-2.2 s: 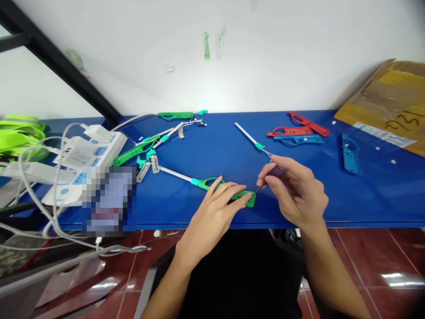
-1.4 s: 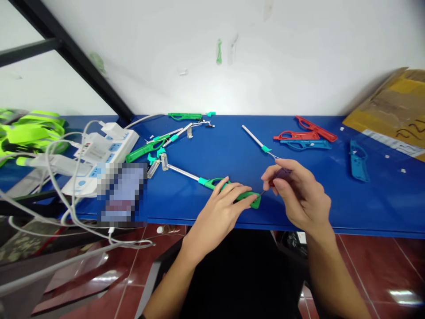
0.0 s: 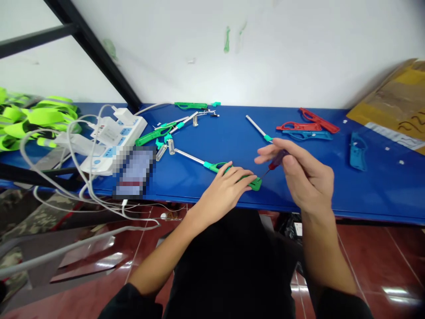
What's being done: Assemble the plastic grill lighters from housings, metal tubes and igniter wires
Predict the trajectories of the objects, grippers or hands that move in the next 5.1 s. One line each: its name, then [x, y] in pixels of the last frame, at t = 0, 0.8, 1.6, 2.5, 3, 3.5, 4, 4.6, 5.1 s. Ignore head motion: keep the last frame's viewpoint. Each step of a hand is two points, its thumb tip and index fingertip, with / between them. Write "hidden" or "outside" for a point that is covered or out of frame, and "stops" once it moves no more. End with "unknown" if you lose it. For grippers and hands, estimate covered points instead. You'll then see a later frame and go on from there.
assembled green grill lighter: [220, 168] [221, 168] [221, 169] [220, 168] [220, 169] [220, 170] [219, 169] [221, 169] [230, 164]
purple and red handled screwdriver: [273, 166] [271, 167] [274, 170] [270, 170] [270, 170] [271, 171] [274, 173] [322, 143] [301, 160]
left hand: [251, 188]/[259, 178] [243, 186]/[259, 178] [241, 186]/[259, 178] [244, 187]/[259, 178] [244, 186]/[260, 177] [244, 186]/[259, 178] [245, 187]/[260, 178] [242, 186]/[260, 178] [230, 166]/[236, 163]
right hand: [282, 159]/[273, 138] [279, 163]/[268, 145] [279, 167]/[266, 151] [271, 168]/[266, 152] [274, 165]/[266, 147] [276, 169]/[261, 148] [279, 172]/[272, 155] [304, 145]/[302, 130] [255, 165]/[261, 150]

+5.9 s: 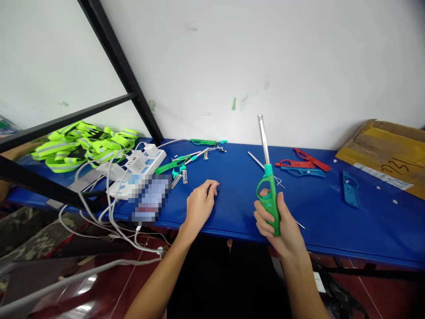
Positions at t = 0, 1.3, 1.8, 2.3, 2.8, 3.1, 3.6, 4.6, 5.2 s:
green lighter housing half: [204, 143] [204, 143] [204, 143] [202, 143] [209, 150] [211, 128] [241, 177] [235, 184] [235, 184]
metal tube with teal collar and igniter wires: [193, 154] [193, 154] [193, 154] [193, 154] [193, 154] [193, 154] [193, 154] [210, 139] [240, 157]
left hand: [214, 184]/[219, 187] [219, 189]/[221, 192] [221, 168]/[220, 172] [220, 145]/[217, 140] [203, 150]/[200, 145] [204, 137]/[206, 139] [230, 170]/[230, 171] [208, 137]/[210, 137] [238, 160]/[243, 156]

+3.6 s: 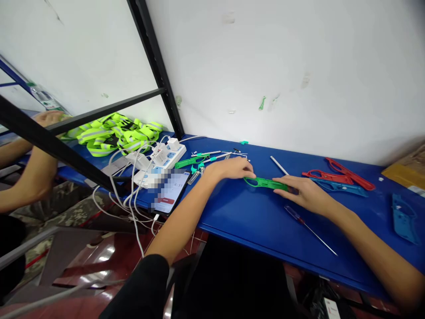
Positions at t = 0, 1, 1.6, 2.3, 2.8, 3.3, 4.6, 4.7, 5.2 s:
green lighter housing half: [266, 183] [260, 191] [260, 191] [260, 191] [260, 191] [260, 194] [252, 200] stops
metal tube with teal collar and igniter wires: [214, 153] [234, 138] [265, 161] [247, 170] [240, 174] [234, 186] [228, 195] stops
left hand: [251, 174]/[250, 174] [231, 137]/[233, 136] [261, 164]/[267, 160] [243, 173]/[245, 172] [240, 175]/[241, 177] [240, 188]/[241, 187] [232, 196]/[232, 196] [232, 196]/[231, 196] [235, 198]/[232, 199]
right hand: [275, 191]/[269, 182] [286, 177]/[282, 165] [293, 172]/[281, 167] [256, 174]/[252, 179] [263, 183]/[258, 176] [256, 195]/[252, 192] [253, 204]/[248, 195] [255, 203]/[247, 193] [258, 200]/[252, 196]

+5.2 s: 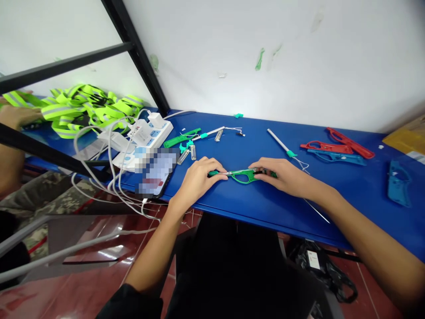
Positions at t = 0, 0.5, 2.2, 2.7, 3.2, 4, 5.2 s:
green lighter housing half: [250, 175] [251, 174] [257, 177] [257, 177] [257, 177] [262, 176] [260, 174]
metal tube with teal collar and igniter wires: [223, 174] [224, 173] [223, 172] [226, 173] [226, 173] [218, 171] [213, 171]
teal plastic trigger: [238, 116] [238, 116] [238, 116] [244, 116] [249, 116] [248, 171] [251, 175]
left hand: [229, 175]/[227, 176] [228, 174]/[225, 175] [228, 175]/[234, 171] [244, 111]/[238, 113] [253, 115]/[249, 109] [247, 173]/[248, 171] [245, 171]/[244, 173]

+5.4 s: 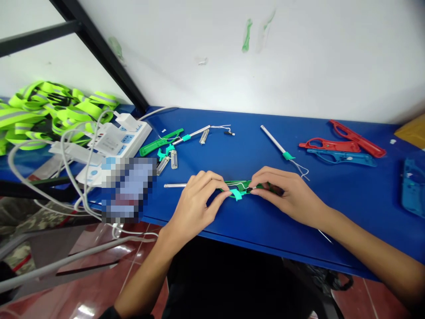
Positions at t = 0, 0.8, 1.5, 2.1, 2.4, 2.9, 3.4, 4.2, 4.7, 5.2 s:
left hand: [229, 190]/[229, 192] [225, 187]/[226, 189] [229, 188]/[230, 189] [232, 189]/[231, 189] [229, 189]/[233, 188] [230, 185]/[230, 186] [229, 184]/[228, 185] [226, 186]/[232, 187] [230, 187]/[235, 184] [226, 188]/[233, 184]
right hand: [253, 189]/[250, 191] [252, 190]/[249, 190] [252, 192]/[249, 194] [250, 194]/[248, 194] [250, 193]/[248, 193] [252, 191]/[248, 193] [250, 190]/[246, 193] [249, 193]/[235, 185] [244, 192]/[236, 185] [244, 192]/[236, 184]

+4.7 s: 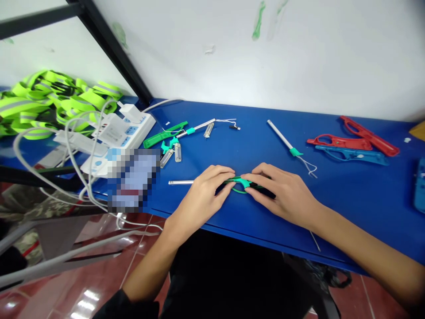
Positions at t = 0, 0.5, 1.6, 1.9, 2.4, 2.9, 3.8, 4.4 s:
metal tube with teal collar and igniter wires: [198, 182] [198, 183] [195, 186] [222, 183] [211, 187] stops
left hand: [235, 182]/[240, 178] [231, 183]/[239, 178] [233, 181]/[242, 180] [229, 172]/[235, 172] [236, 174]/[239, 184] [232, 180]/[241, 180] [224, 178]/[232, 182] [228, 176]/[230, 188]

